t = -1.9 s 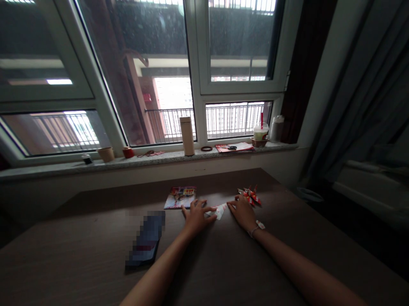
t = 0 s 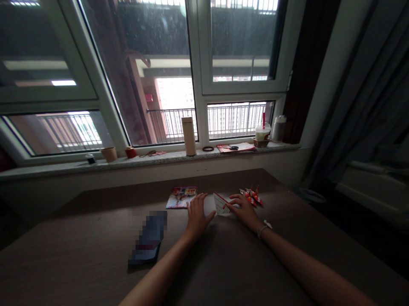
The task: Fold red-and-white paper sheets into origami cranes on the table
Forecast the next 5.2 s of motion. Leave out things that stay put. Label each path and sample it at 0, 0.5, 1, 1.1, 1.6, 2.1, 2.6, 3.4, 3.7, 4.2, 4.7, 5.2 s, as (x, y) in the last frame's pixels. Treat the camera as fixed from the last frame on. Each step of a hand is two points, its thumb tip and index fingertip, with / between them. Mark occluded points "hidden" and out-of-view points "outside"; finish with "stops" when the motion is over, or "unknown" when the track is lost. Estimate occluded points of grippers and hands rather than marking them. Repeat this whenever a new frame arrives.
left hand: (212, 211)/(208, 195) (219, 215)/(221, 208) (219, 214)/(221, 206) (220, 214)/(221, 206) (220, 215)/(220, 206) (220, 215)/(219, 206) (218, 215)/(217, 205) (215, 215)/(215, 205) (212, 213)/(214, 206) (217, 215)/(214, 209) (217, 216)/(218, 210) (217, 217)/(219, 211)
right hand: (228, 204)/(228, 207) (225, 212)/(226, 212) (224, 209)/(222, 208) (224, 209)/(224, 208) (223, 208)/(221, 205) (222, 207)/(221, 204) (225, 207)/(222, 204) (231, 208)/(227, 206) (232, 209)/(227, 209) (232, 212)/(226, 213) (230, 215)/(223, 214) (230, 215)/(223, 216)

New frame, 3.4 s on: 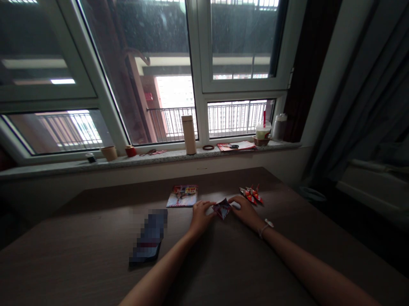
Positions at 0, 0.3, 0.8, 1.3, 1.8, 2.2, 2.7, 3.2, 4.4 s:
left hand: (215, 214)/(215, 203) (212, 211)/(214, 205) (217, 213)/(214, 207) (217, 214)/(219, 209) (217, 215)/(219, 210) (220, 218)/(219, 209) stops
right hand: (231, 207)/(227, 204) (233, 207)/(228, 208) (232, 210)/(226, 211) (230, 213)/(223, 213) (230, 213)/(223, 214) (227, 215)/(224, 214) (227, 216)/(224, 214) (225, 214)/(225, 214) (225, 215)/(221, 208)

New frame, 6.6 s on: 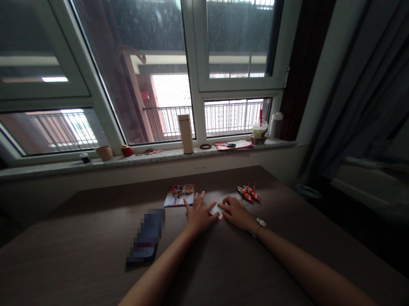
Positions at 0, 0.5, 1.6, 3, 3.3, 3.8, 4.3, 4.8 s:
right hand: (222, 212)/(216, 205) (223, 213)/(218, 205) (223, 212)/(221, 205) (224, 212)/(229, 212) (225, 211)/(231, 212) (224, 212)/(217, 209) stops

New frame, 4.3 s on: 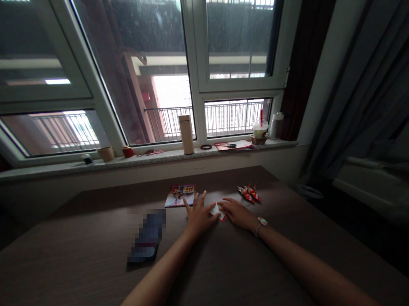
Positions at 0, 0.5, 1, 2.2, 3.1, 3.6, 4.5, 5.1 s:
left hand: (220, 214)/(217, 204) (218, 215)/(215, 206) (216, 214)/(216, 207) (214, 216)/(215, 211) (211, 213)/(212, 209) (213, 212)/(216, 204) (212, 215)/(211, 218) (211, 214)/(209, 216)

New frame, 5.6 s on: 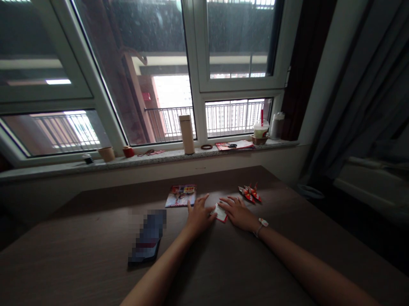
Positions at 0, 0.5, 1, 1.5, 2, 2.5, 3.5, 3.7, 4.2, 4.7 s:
red-and-white folded paper sheet: (220, 213) (220, 213) (220, 213) (220, 213) (220, 213) (221, 215) (224, 202) (220, 207) (218, 210) (217, 212)
left hand: (215, 215)/(216, 209) (217, 214)/(217, 205) (217, 214)/(216, 205) (216, 215)/(216, 204) (214, 214)/(215, 210) (212, 214)/(213, 209) (208, 207)/(208, 200) (208, 208)/(210, 203) (211, 212)/(211, 206) (212, 214)/(213, 206)
right hand: (227, 212)/(217, 205) (226, 212)/(217, 204) (226, 210)/(229, 211) (227, 210)/(226, 206) (226, 211)/(224, 206) (227, 211)/(223, 208) (229, 202)/(228, 204) (225, 210)/(224, 210) (223, 215)/(219, 214) (224, 213)/(219, 209)

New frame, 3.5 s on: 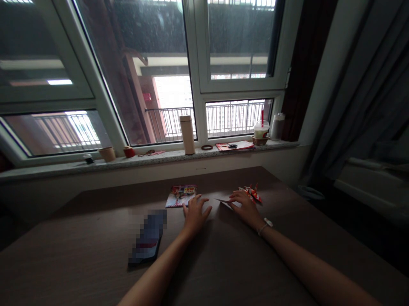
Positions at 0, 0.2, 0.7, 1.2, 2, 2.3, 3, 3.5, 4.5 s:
red-and-white folded paper sheet: (224, 202) (221, 207) (218, 211) stops
left hand: (208, 208)/(208, 201) (209, 208)/(210, 204) (211, 213)/(211, 206) (213, 215)/(213, 207) (217, 217)/(217, 214) (215, 216)/(215, 209) (216, 217)/(215, 206) stops
right hand: (229, 202)/(229, 204) (226, 211)/(225, 211) (223, 215)/(219, 214) (224, 213)/(220, 210) (223, 215)/(220, 211) (223, 212)/(220, 211) (221, 212)/(216, 205) (222, 211)/(219, 206) (222, 213)/(217, 209)

